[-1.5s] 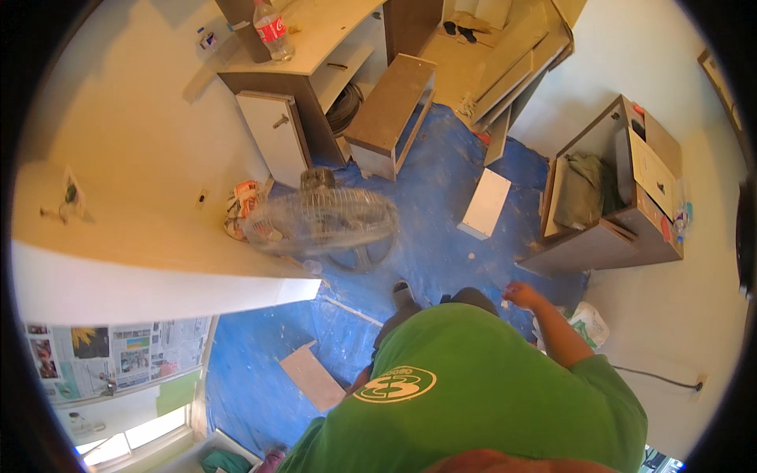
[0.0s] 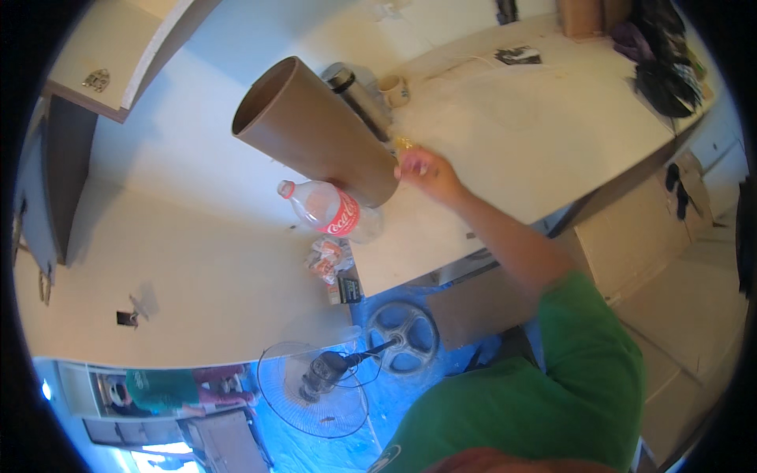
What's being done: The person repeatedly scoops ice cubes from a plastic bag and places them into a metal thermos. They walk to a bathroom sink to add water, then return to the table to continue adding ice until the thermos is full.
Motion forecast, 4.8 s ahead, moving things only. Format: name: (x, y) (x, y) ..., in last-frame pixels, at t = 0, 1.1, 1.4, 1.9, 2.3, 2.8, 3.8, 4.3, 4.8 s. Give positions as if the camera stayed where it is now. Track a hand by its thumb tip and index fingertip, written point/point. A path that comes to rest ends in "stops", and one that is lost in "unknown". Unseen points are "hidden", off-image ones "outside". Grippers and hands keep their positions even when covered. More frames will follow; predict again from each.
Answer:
steel thermos: (358, 102) (458, 70) (410, 259) (257, 466) (247, 470) outside outside outside outside
steel thermos lid: (335, 76) outside (374, 191) (219, 454) (222, 460) outside outside outside outside
left hand: (380, 394)/(377, 394) (458, 458)/(455, 460) (377, 450)/(372, 450) (331, 469)/(328, 462) outside outside outside outside outside
right hand: (394, 175)/(396, 159) (452, 57)/(451, 37) (443, 235)/(409, 186) (275, 461)/(244, 417) (262, 462)/(240, 434) outside/(231, 464) outside outside outside

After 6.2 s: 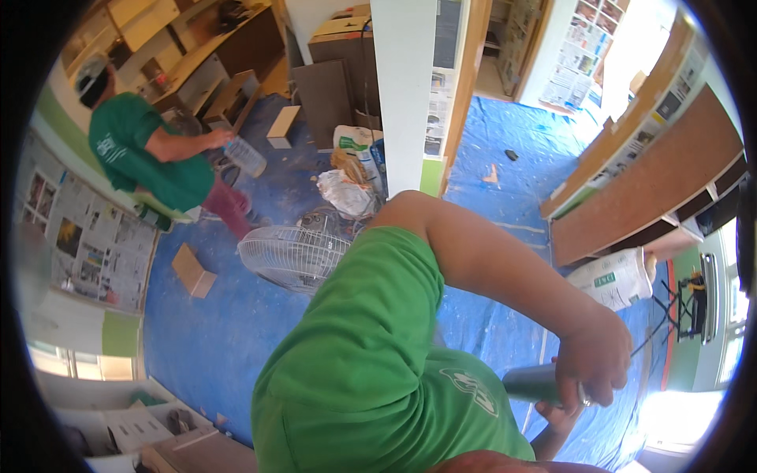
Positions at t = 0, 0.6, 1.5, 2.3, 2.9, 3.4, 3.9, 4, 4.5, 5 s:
steel thermos: (538, 384) (572, 196) (561, 93) (549, 41) (530, 16) (509, 6) outside outside outside outside
steel thermos lid: (584, 391) (583, 169) (565, 73) (525, 5) (462, 45) (462, 41) (459, 16) (454, 17) (435, 26) (430, 27)
left hand: (566, 409)/(594, 397) (586, 178)/(577, 164) (568, 81)/(569, 73) (530, 7)/(526, 7) (467, 46)/(461, 47) (467, 41)/(460, 43) (463, 15)/(456, 16) (457, 16)/(451, 17) (436, 24)/(433, 26) (432, 25)/(427, 29)
right hand: (534, 392)/(562, 361) (561, 209)/(574, 186) (560, 101)/(566, 91) (542, 43)/(551, 38) (527, 19)/(530, 12) (506, 8)/(509, 6) outside outside outside outside

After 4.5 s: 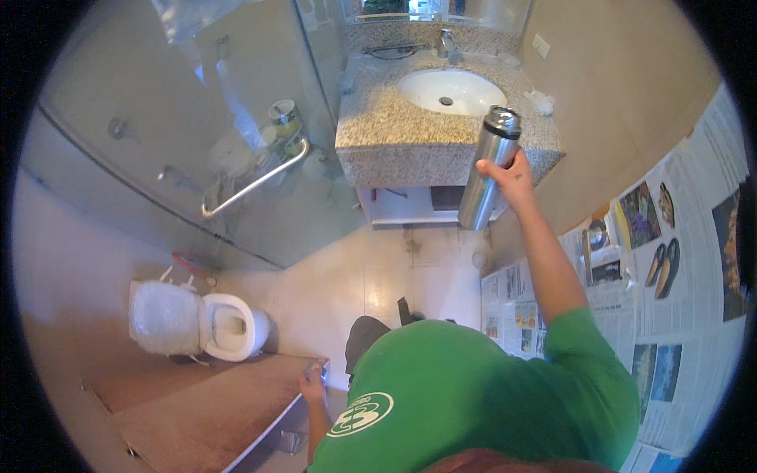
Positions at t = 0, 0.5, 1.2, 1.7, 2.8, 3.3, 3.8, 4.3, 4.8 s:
steel thermos: (488, 167) (513, 129) (488, 91) (494, 78) (492, 323) (493, 423) outside outside outside
steel thermos lid: (317, 374) (319, 295) (301, 276) (303, 264) (454, 264) (520, 413) outside outside (562, 439)
left hand: (318, 365)/(313, 368) (323, 283)/(316, 291) (306, 264)/(297, 272) (308, 252)/(302, 259) (458, 273)/(452, 260) (516, 428)/(519, 402) outside/(527, 472) outside (568, 445)/(558, 432)
right hand: (480, 161)/(499, 150) (501, 126)/(513, 112) (475, 100)/(472, 86) (478, 86)/(483, 81) (474, 331)/(507, 319) (476, 425)/(504, 423) outside outside outside

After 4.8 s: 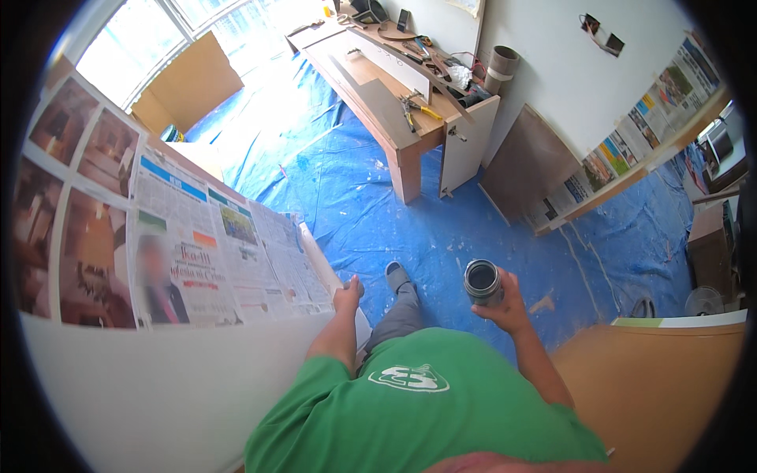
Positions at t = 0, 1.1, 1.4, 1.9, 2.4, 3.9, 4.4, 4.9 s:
steel thermos: (483, 284) (284, 50) (266, 37) (257, 23) (258, 12) (311, 6) outside outside
steel thermos lid: (355, 287) (244, 177) (239, 180) (221, 101) hidden (272, 12) (272, 7) (271, 1)
left hand: (357, 277)/(350, 295) (236, 169)/(244, 182) (237, 170)/(237, 186) (222, 94)/(219, 105) (219, 115)/(215, 123) (277, 9)/(279, 11) (276, 0)/(277, 2) outside/(278, 1)
right hand: (475, 310)/(490, 271) (284, 63)/(288, 49) (268, 48)/(268, 33) (260, 31)/(261, 19) (261, 20)/(263, 10) (308, 12)/(318, 7) (290, 19)/(292, 21) (290, 21)/(292, 23)

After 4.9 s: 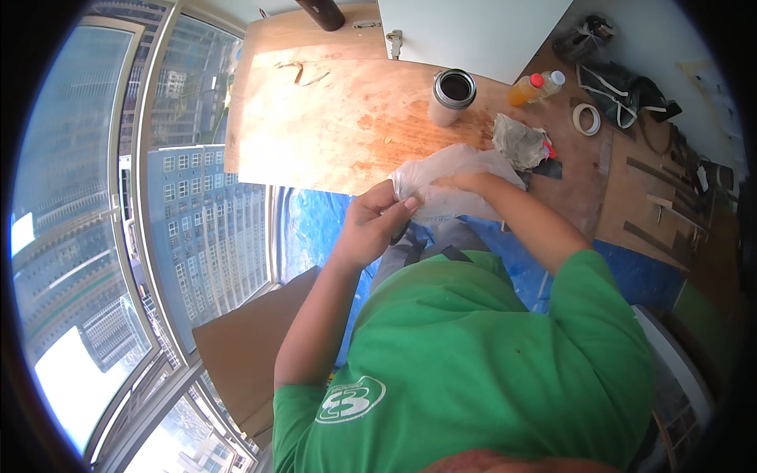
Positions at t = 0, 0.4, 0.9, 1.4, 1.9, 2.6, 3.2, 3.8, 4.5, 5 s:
steel thermos lid: (399, 231) hidden hidden hidden hidden (393, 210) (387, 215) (385, 217) (388, 220) hidden
translucent plastic bag: (452, 183) (466, 177) (469, 173) (470, 179) (443, 182) (431, 174) (437, 174) (438, 176) (441, 184) (459, 192)
handful of ice cubes: hidden hidden hidden hidden (441, 185) (458, 180) (484, 64) (461, 84) hidden hidden
left hand: (413, 199)/(419, 200) (454, 190)/(457, 191) (463, 158)/(467, 160) (462, 168)/(463, 168) (418, 188)/(423, 183) (400, 177)/(405, 178) (393, 182)/(394, 191) (390, 185)/(393, 192) (391, 188)/(394, 196) (440, 220)/(444, 220)
right hand: (435, 180)/(434, 177) (433, 185)/(431, 182) (427, 188)/(426, 186) (436, 173)/(428, 181) (429, 168)/(420, 177) (451, 154)/(438, 171) (494, 33)/(476, 41) (464, 39)/(456, 52) (444, 136)/(439, 148) (426, 187)/(425, 179)

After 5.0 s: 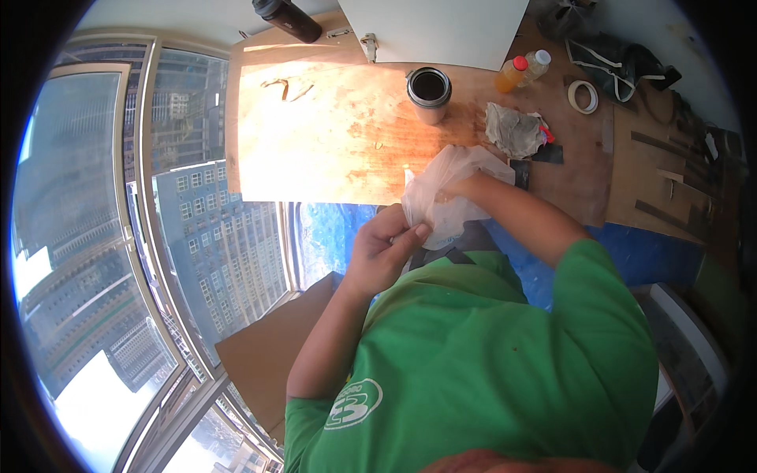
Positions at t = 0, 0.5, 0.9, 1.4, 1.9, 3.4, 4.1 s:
steel thermos lid: hidden hidden hidden hidden hidden (353, 207) (339, 197)
translucent plastic bag: (452, 192) (470, 186) (475, 185) (470, 187) (448, 196) (414, 186) (397, 179)
left hand: (423, 229)/(429, 227) (452, 198)/(454, 200) (470, 184)/(460, 199) (460, 180)/(461, 187) (415, 179)/(423, 180) (361, 172)/(368, 177) (347, 165)/(352, 169)
right hand: (422, 189)/(421, 180) (424, 194)/(420, 189) (431, 190)/(421, 193) (427, 172)/(413, 179) (413, 163)/(399, 169) (407, 154)/(397, 171) (415, 152)/(396, 168)

